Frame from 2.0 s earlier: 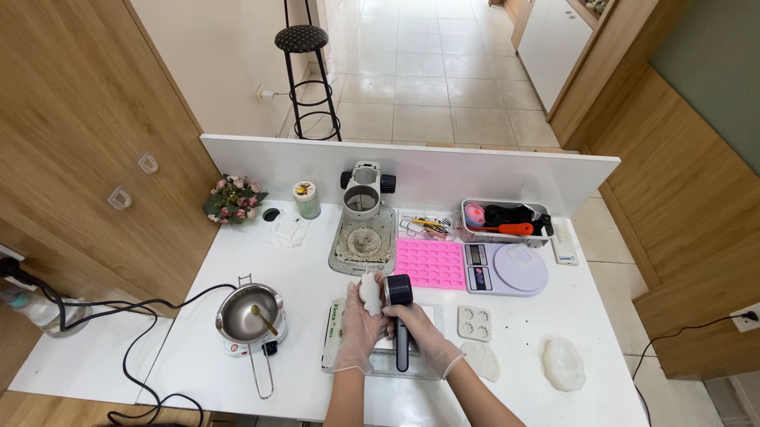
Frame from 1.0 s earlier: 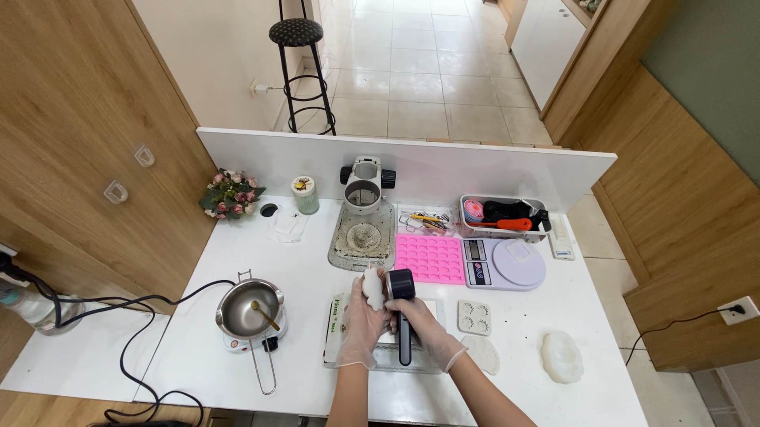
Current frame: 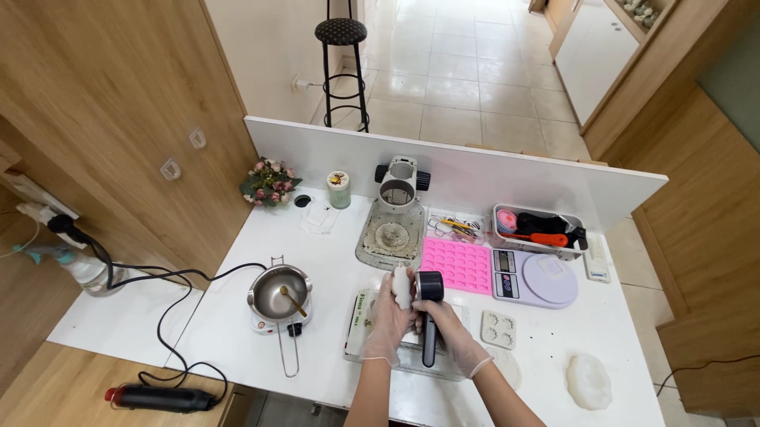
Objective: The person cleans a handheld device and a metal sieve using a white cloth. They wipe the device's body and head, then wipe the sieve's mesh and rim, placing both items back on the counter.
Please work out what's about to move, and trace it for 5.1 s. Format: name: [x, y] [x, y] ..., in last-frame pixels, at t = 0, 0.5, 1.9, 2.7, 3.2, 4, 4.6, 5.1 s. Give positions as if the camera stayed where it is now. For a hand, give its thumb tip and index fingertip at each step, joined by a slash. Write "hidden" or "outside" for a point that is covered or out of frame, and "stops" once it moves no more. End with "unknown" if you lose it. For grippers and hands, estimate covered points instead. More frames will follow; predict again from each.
left hand: [386, 275]/[406, 270] [388, 275]/[408, 271] [391, 266]/[397, 270] [389, 277]/[389, 262] [398, 278]/[397, 267] stops

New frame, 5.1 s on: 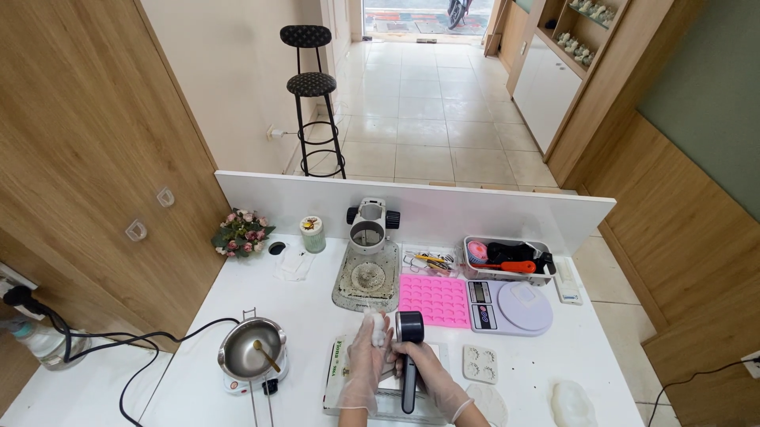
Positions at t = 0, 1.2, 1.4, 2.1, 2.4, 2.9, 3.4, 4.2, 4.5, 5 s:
left hand: [368, 320]/[375, 314] [384, 331]/[383, 316] stops

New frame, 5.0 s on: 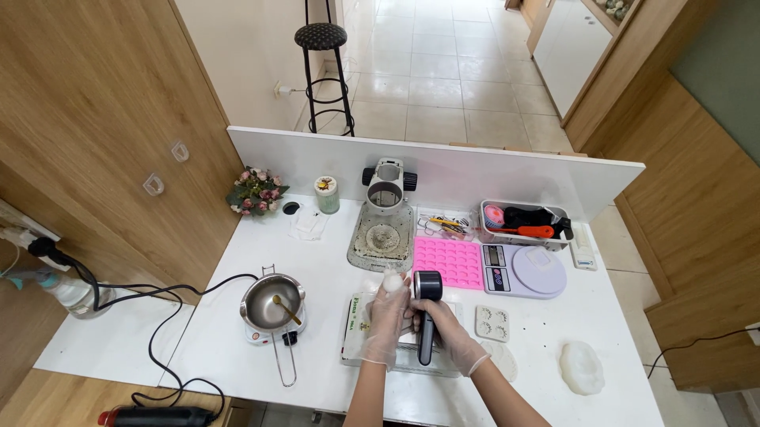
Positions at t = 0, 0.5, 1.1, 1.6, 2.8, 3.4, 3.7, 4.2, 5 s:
left hand: [405, 287]/[403, 274] [408, 287]/[405, 272] [409, 285]/[406, 274] [413, 283]/[409, 272] [378, 283]/[386, 275] [389, 288]/[395, 278] [395, 286]/[401, 278] [387, 287]/[392, 278] [387, 286]/[394, 277]

